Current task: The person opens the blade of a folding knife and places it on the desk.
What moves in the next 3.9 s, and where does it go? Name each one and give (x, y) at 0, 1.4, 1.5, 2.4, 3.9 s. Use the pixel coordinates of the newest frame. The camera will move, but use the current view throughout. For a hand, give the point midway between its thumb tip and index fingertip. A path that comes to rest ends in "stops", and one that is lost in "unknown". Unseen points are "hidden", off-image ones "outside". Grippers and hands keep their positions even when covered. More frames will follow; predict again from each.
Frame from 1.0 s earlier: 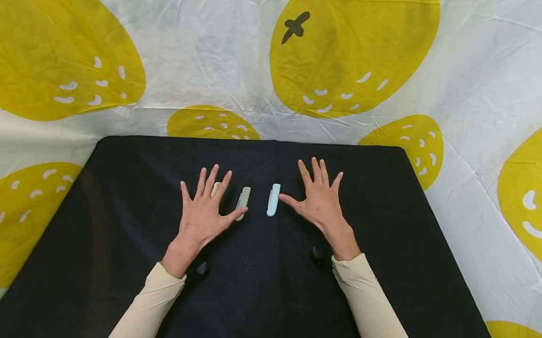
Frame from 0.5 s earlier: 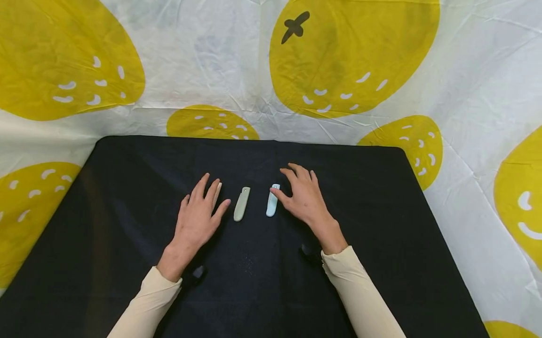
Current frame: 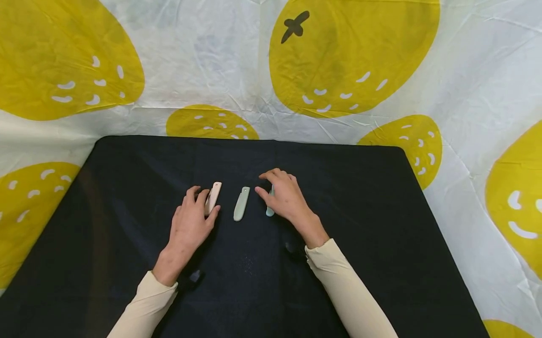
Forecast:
left hand: (217, 198) (210, 208) (210, 209) (209, 209) (209, 192)
right hand: (262, 184) (226, 184) (225, 185) (221, 187) (231, 185)

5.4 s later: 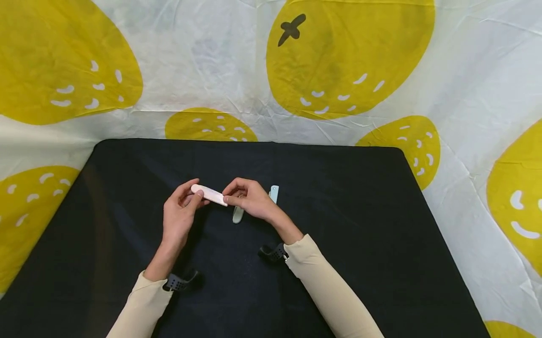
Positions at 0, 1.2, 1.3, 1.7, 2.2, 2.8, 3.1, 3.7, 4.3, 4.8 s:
pink folding knife: (210, 194) (212, 203) (212, 204) (213, 201) (213, 202) (219, 204) (220, 205) (222, 202) (222, 198) (222, 197)
left hand: (205, 187) (212, 190) (212, 191) (210, 191) (206, 192) (215, 199) (217, 203) (213, 202) (209, 200) (209, 205)
right hand: (228, 197) (218, 197) (218, 197) (221, 193) (226, 190) (230, 191) (231, 192) (237, 186) (240, 179) (243, 178)

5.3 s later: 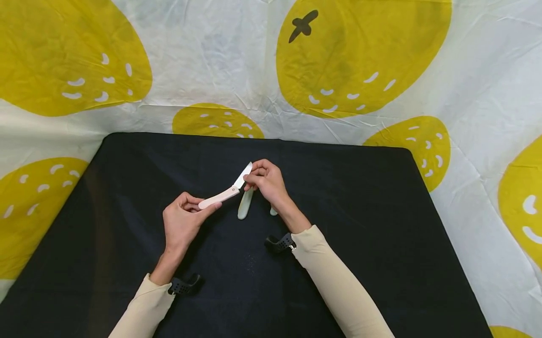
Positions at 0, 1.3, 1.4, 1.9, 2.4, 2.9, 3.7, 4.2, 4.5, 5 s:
pink folding knife: (228, 192) (220, 190) (219, 191) (220, 193) (220, 196) (219, 198) (222, 195) stops
left hand: (214, 205) (215, 209) (215, 211) (217, 217) (219, 220) (219, 220) (232, 210) (247, 210) stops
right hand: (251, 174) (240, 169) (240, 168) (234, 168) (228, 174) (229, 177) (256, 176) (258, 186) stops

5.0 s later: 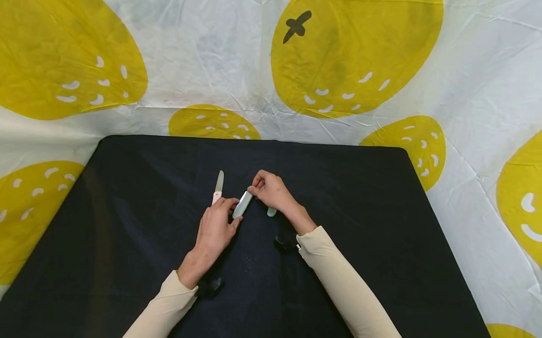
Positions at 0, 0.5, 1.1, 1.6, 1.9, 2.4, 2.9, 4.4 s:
pale green folding knife: (242, 204) (241, 194) (236, 190) (233, 189) (232, 191) (232, 194) (235, 199) (234, 201)
left hand: (244, 211) (240, 203) (230, 192) (224, 187) (226, 185) (229, 185) (232, 186) (228, 191)
right hand: (255, 189) (257, 180) (256, 186) (251, 192) (249, 196) (244, 198) (241, 193) (247, 190)

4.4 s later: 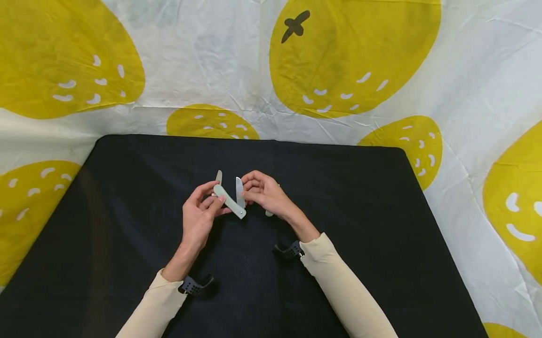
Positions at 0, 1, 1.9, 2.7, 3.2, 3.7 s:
pale green folding knife: (232, 201) (234, 201) (238, 204) (238, 197) (237, 192) (235, 188)
left hand: (227, 191) (226, 191) (232, 207) (227, 202) stops
right hand: (245, 190) (248, 187) (252, 186) (258, 176) stops

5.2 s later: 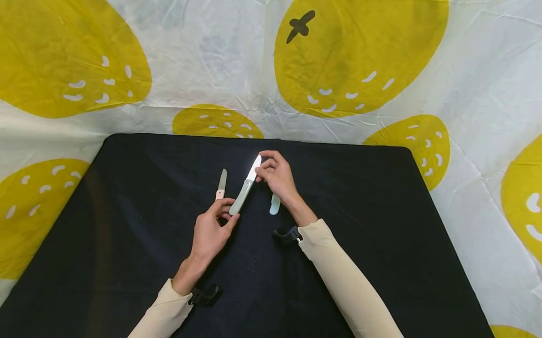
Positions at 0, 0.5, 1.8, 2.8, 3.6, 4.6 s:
light blue folding knife: (275, 204) (275, 204) (275, 204) (275, 204) (276, 201) (269, 187)
left hand: (241, 210) (245, 215) (249, 214) (274, 209) (278, 212) (264, 193)
right hand: (262, 161) (259, 168) (266, 174) (284, 182) (284, 186) (286, 177)

